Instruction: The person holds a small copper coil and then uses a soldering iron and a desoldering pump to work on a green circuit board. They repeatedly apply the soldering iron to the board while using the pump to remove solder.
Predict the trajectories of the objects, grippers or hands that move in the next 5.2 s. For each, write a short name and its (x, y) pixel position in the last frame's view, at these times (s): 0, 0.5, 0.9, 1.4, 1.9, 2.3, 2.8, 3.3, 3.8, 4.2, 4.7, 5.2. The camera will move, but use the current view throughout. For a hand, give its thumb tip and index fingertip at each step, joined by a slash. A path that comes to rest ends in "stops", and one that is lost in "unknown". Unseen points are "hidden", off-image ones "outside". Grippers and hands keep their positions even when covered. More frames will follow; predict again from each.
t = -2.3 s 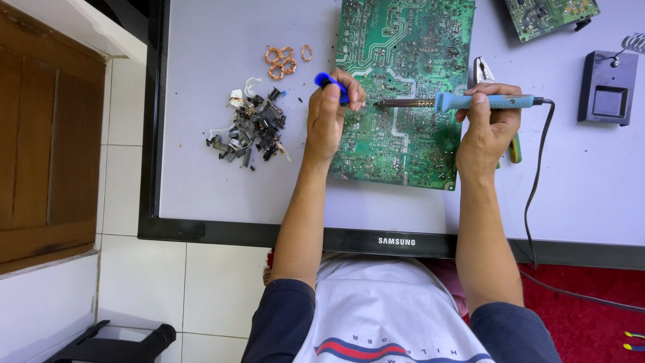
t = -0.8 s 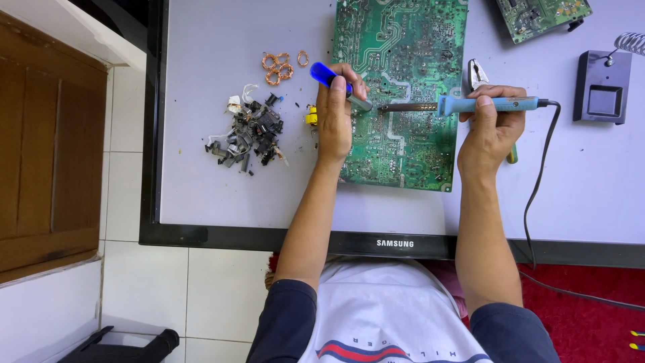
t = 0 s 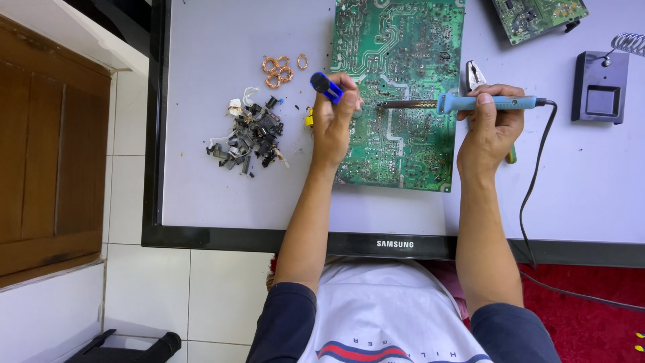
light blue soldering iron: (462, 103) (457, 106) (453, 111) (452, 111) (462, 112) (479, 99) (466, 93) (460, 97) (460, 102) (463, 96) (461, 97) (458, 103)
blue desoldering pump: (337, 95) (335, 102) (335, 92) (343, 89) (353, 88) (348, 88) (339, 102) (348, 89) (341, 78) (356, 48) (360, 41) (365, 41)
left hand: (350, 95)/(356, 92) (321, 96)/(350, 113) (336, 88)/(355, 85) (336, 83)/(356, 78) (357, 86)/(371, 79) (366, 86)/(367, 81) (314, 105)/(355, 107) (351, 90)/(375, 97) (347, 70)/(363, 69) (354, 38)/(373, 33) (358, 29)/(376, 25) (367, 28)/(384, 25)
right hand: (486, 93)/(488, 96) (476, 95)/(477, 98) (467, 103)/(472, 105) (467, 106)/(470, 106) (481, 105)/(483, 105) (504, 96)/(503, 94) (489, 91)/(482, 88) (478, 97)/(477, 95) (478, 98)/(479, 96) (480, 95)/(482, 91) (477, 97)/(477, 94) (473, 103)/(475, 100)

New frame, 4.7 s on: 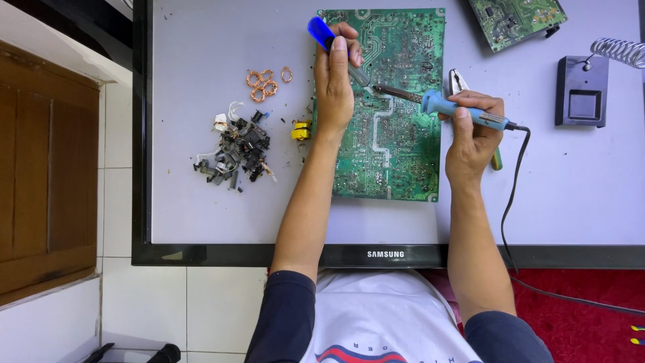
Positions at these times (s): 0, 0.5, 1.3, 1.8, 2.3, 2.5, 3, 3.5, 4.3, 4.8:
light blue soldering iron: (445, 107) (444, 112) (456, 107) (457, 108) (447, 113) (441, 116) (453, 106) (459, 108) (464, 107) (471, 109)
blue desoldering pump: (341, 54) (346, 54) (349, 59) (345, 95) (357, 87) (352, 88) (344, 84) (346, 54) (362, 50) (339, 105)
left hand: (338, 43)/(356, 38) (348, 42)/(365, 37) (369, 58)/(374, 51) (340, 86)/(363, 109) (367, 91)/(382, 93) (360, 92)/(376, 94) (350, 85)/(368, 87) (347, 45)/(367, 47) (381, 52)/(381, 47) (322, 94)/(351, 117)
right hand: (461, 106)/(462, 103) (458, 113)/(459, 109) (476, 106)/(474, 104) (476, 104)/(476, 103) (463, 117)/(466, 113) (457, 123)/(457, 117) (477, 99)/(473, 105) (486, 100)/(480, 110) (493, 98)/(486, 108) (506, 100)/(498, 110)

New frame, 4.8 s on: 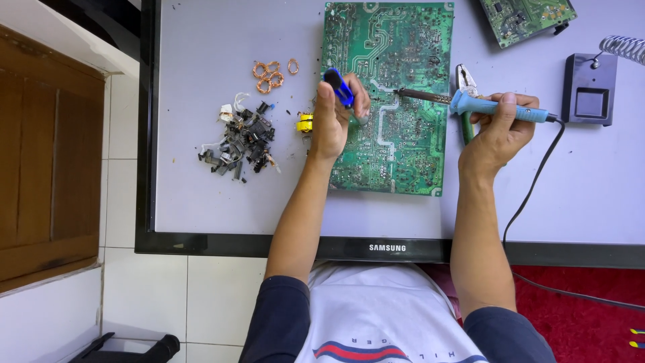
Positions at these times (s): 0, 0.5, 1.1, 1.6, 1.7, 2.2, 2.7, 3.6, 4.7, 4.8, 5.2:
light blue soldering iron: (476, 105) (474, 107) (484, 106) (486, 112) (486, 112) (486, 114) (481, 125) (476, 129) (490, 117) stops
blue desoldering pump: (346, 97) (357, 97) (350, 99) (334, 97) (334, 97) (335, 96) (356, 90) (372, 85) (362, 81) (358, 85) (359, 98)
left hand: (329, 86)/(357, 110) (360, 94)/(379, 106) (348, 99)/(367, 98) (325, 90)/(345, 91) (325, 90)/(345, 91) (327, 91)/(347, 92) (350, 85)/(372, 86) (368, 80)/(388, 82) (379, 86)/(386, 81) (366, 88)/(380, 86) (357, 90)/(373, 115)
right hand: (512, 96)/(503, 107) (512, 97)/(499, 107) (528, 95)/(520, 102) (532, 96)/(519, 104) (530, 96)/(517, 105) (521, 104)/(524, 111) (510, 128)/(506, 125) (501, 133)/(499, 130) (526, 108)/(525, 113) (524, 108)/(522, 113) (520, 109)/(521, 115)

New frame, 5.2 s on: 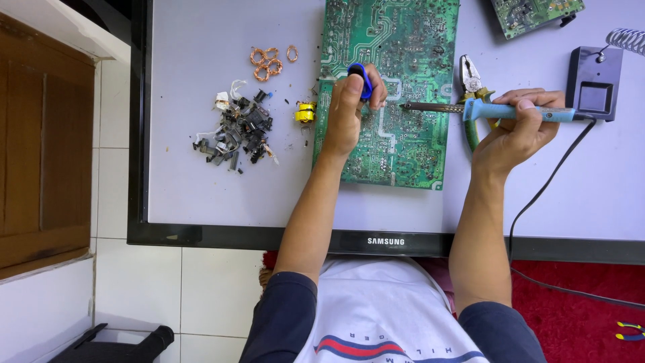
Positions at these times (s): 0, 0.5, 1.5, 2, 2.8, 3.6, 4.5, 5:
light blue soldering iron: (491, 111) (489, 114) (497, 112) (503, 112) (491, 116) (480, 129) (497, 118) (502, 118)
blue desoldering pump: (363, 87) (386, 75) (385, 71) (397, 73) (366, 88) (375, 67) (387, 78) (395, 78)
left hand: (361, 78)/(376, 105) (391, 81)/(406, 79) (386, 66)/(405, 66) (414, 80)/(416, 71) (368, 82)/(380, 106) (381, 71)/(396, 76) (392, 75)/(408, 76) (419, 86)/(417, 71)
right hand: (525, 102)/(526, 108) (522, 107)/(524, 113) (537, 101)/(535, 109) (545, 101)/(540, 108) (523, 110)/(526, 116) (504, 131)/(503, 128) (533, 109)/(533, 117) (543, 110)/(540, 118)

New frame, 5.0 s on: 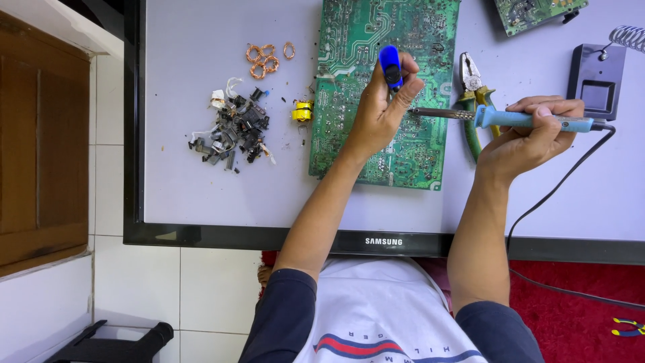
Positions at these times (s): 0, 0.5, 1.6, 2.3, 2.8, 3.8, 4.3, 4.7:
blue desoldering pump: (394, 77) (360, 73) (366, 65) (386, 67) (398, 70) (372, 77) (358, 82) (365, 71)
left hand: (418, 85)/(416, 70) (383, 79)/(387, 79) (373, 67)/(391, 69) (387, 61)/(407, 62) (401, 65)/(422, 65) (368, 78)/(390, 91) (356, 71)/(378, 93) (369, 71)/(393, 66)
right hand: (544, 109)/(541, 117) (550, 104)/(541, 112) (549, 106)/(543, 115) (543, 99)/(541, 108) (555, 100)/(552, 106) (554, 95)/(547, 107) (552, 97)/(546, 105) (547, 102)/(541, 107)

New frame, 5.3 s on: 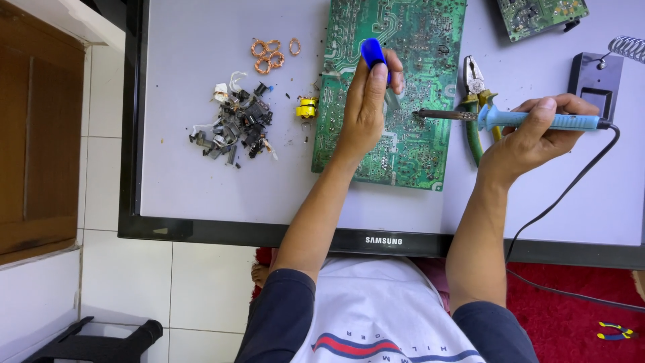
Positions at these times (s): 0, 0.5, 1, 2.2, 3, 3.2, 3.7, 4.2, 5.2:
light blue soldering iron: (506, 119) (513, 120) (520, 122) (501, 114) (503, 111) (502, 112) (509, 115) (512, 114) (497, 119)
blue desoldering pump: (381, 73) (394, 74) (411, 76) (369, 79) (358, 68) (368, 73) (387, 79) (406, 81) (368, 80)
left hand: (382, 69)/(403, 70) (394, 70)/(415, 70) (420, 85)/(434, 78) (372, 73)/(388, 92) (359, 64)/(378, 64) (366, 69)/(384, 72) (389, 74)/(405, 77) (424, 89)/(425, 81) (371, 74)/(385, 93)
right hand: (551, 99)/(548, 110) (557, 100)/(555, 109) (569, 102)/(565, 112) (548, 95)/(544, 103) (548, 92)/(546, 101) (547, 93)/(545, 100) (555, 95)/(550, 104) (558, 95)/(552, 103) (538, 101)/(536, 106)

